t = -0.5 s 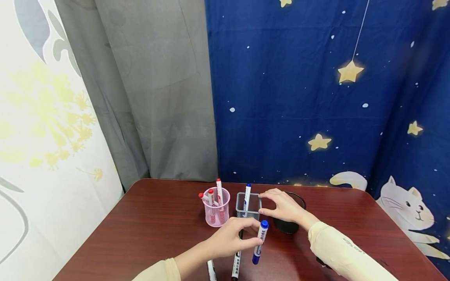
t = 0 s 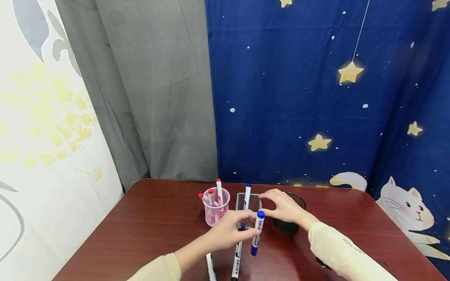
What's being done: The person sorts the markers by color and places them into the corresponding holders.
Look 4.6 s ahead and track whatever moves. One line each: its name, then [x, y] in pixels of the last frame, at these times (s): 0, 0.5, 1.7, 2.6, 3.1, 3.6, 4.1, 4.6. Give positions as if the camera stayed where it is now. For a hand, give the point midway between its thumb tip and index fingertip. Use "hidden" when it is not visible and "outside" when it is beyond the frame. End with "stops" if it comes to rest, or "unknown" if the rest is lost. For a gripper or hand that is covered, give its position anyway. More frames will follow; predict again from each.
blue-capped white marker: [257, 233] [256, 224] [250, 207] [246, 196] [245, 191] [245, 184] [246, 181] [245, 193]
left hand: [256, 230] [255, 221] [249, 202] [244, 192] [243, 186] [243, 179] [245, 175] [243, 178]

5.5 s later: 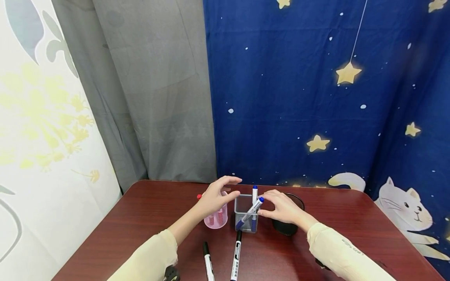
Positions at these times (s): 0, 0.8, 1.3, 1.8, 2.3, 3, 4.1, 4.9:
black-capped white marker: [208, 263] [208, 263] [208, 264] [208, 264] [208, 264] [206, 256] [211, 271] [222, 269]
left hand: [236, 188] [245, 243] [233, 267] [216, 271] [211, 276] outside [212, 278] [220, 273]
right hand: [255, 205] [255, 206] [263, 199] [280, 197] [290, 205] [295, 208] stops

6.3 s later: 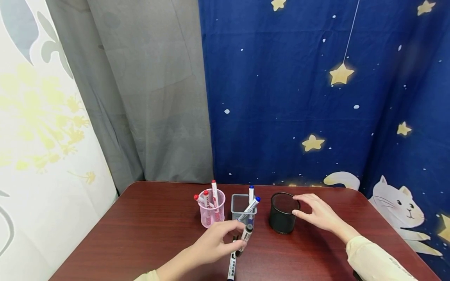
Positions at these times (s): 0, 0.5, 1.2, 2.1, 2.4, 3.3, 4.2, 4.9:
black-capped white marker: [244, 240] [250, 226] [256, 215] [266, 199] [269, 195] [275, 189] [278, 184] [280, 182]
left hand: [243, 241] [247, 227] [254, 211] [264, 195] [267, 191] [273, 185] [276, 179] [279, 177]

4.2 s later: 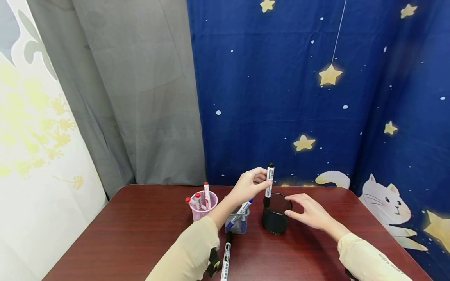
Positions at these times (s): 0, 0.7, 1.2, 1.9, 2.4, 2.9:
black-capped white marker: [269, 185] [271, 182] [272, 183] [277, 204] stops
left hand: [268, 180] [271, 177] [271, 177] [271, 179] [265, 186] [254, 221]

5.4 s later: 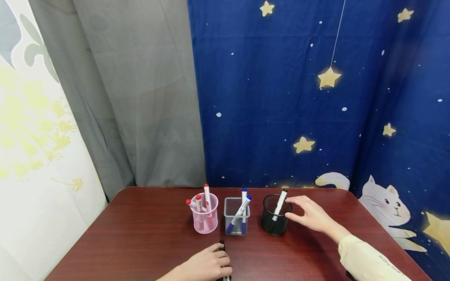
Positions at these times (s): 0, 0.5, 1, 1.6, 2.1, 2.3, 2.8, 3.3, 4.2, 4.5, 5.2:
black-capped white marker: [225, 264] [227, 267] [231, 265] [237, 252] [240, 245] [240, 242] [239, 235] [246, 227] [251, 214] [253, 210] [259, 199]
left hand: [223, 276] [226, 275] [230, 269] [235, 254] [237, 248] [239, 245] [237, 236] [245, 228] [249, 214] [251, 209] [256, 199]

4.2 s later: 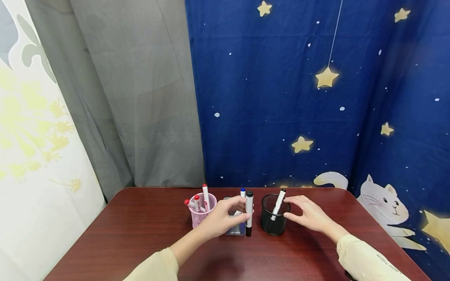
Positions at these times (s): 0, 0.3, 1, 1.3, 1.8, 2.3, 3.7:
black-capped white marker: [249, 214] [251, 209] [257, 199] [259, 195] [265, 189] [270, 186] [272, 201]
left hand: [247, 213] [250, 208] [254, 198] [257, 194] [263, 188] [268, 184] unknown

